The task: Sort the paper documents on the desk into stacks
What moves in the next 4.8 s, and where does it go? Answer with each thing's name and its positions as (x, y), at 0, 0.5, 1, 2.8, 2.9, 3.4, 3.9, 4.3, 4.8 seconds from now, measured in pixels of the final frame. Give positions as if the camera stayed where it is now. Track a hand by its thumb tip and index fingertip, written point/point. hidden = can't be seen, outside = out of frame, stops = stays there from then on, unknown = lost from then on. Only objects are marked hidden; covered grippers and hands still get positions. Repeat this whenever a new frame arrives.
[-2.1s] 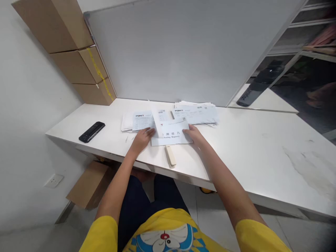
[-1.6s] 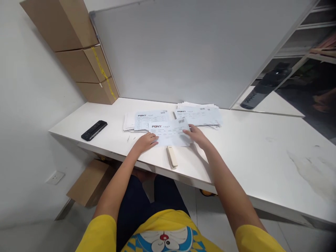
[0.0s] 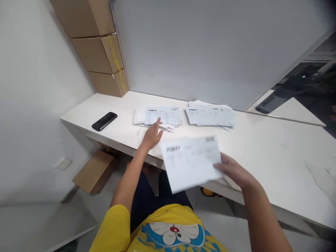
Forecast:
PONY test report papers: (192, 163) (208, 182) (207, 175) (208, 117) (210, 117) (210, 116) (215, 113) (222, 114) (226, 112)
PONY sheet with table: (163, 115) (163, 115) (163, 115) (163, 115) (163, 115) (163, 115) (163, 115) (163, 115) (178, 112)
cream stapler: (182, 151) (182, 151) (183, 155) (187, 151) (188, 151) (187, 151) (187, 151) (188, 148) (188, 148)
left hand: (164, 131)/(161, 118) (190, 169)/(193, 152) (188, 165)/(191, 156) (191, 148)/(192, 142) (190, 147)/(191, 142) (188, 145)/(190, 142) (188, 145)/(190, 142) (173, 135)/(179, 133) (154, 128)/(156, 122)
right hand: (211, 164)/(204, 153) (226, 180)/(218, 173) (227, 177)/(219, 170) (216, 122)/(215, 115) (201, 128)/(197, 125) (193, 126)/(193, 120) (191, 119)/(201, 114) (199, 119)/(201, 114) (187, 119)/(189, 117)

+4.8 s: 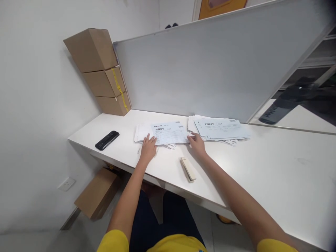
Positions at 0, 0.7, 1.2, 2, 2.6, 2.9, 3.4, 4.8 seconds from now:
PONY sheet with table: (172, 134) (188, 136) (194, 133) (190, 138) (184, 135) (180, 132) (182, 138) (190, 131)
PONY printed sheet: hidden (159, 134) (160, 135) (150, 132) (189, 152) (184, 146) (180, 122) hidden
left hand: (155, 145)/(158, 139) (158, 145)/(158, 144) (153, 146)/(156, 146) (142, 141)/(142, 139) (162, 151)/(167, 152) (160, 149)/(163, 152) (166, 150)/(165, 137) (154, 143)/(155, 142)
right hand: (188, 136)/(191, 132) (203, 136)/(205, 130) (207, 136)/(209, 131) (203, 139)/(201, 134) (200, 135)/(198, 134) (204, 131)/(197, 134) (195, 139)/(195, 133) (211, 137)/(210, 130)

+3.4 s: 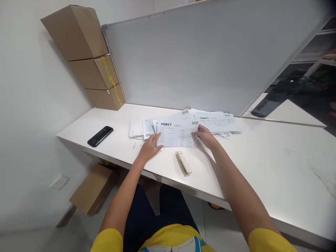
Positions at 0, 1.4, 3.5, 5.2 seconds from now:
PONY sheet with table: (177, 132) (186, 126) (216, 125) (216, 125)
left hand: (162, 145)/(160, 133) (149, 138)/(151, 137) (151, 135)/(154, 136) unknown
right hand: (191, 133)/(191, 128) (206, 131)/(205, 124) (211, 134)/(211, 139) (201, 145)/(190, 131)

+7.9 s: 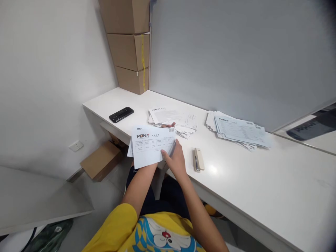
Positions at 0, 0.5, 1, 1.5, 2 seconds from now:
PONY sheet with colored logo: (153, 146) (184, 139) (180, 141) (184, 194) (229, 192)
right hand: (164, 150)/(176, 139) (203, 149)/(203, 148) (196, 154)/(200, 145) (215, 190)/(211, 185) (244, 187)/(238, 181)

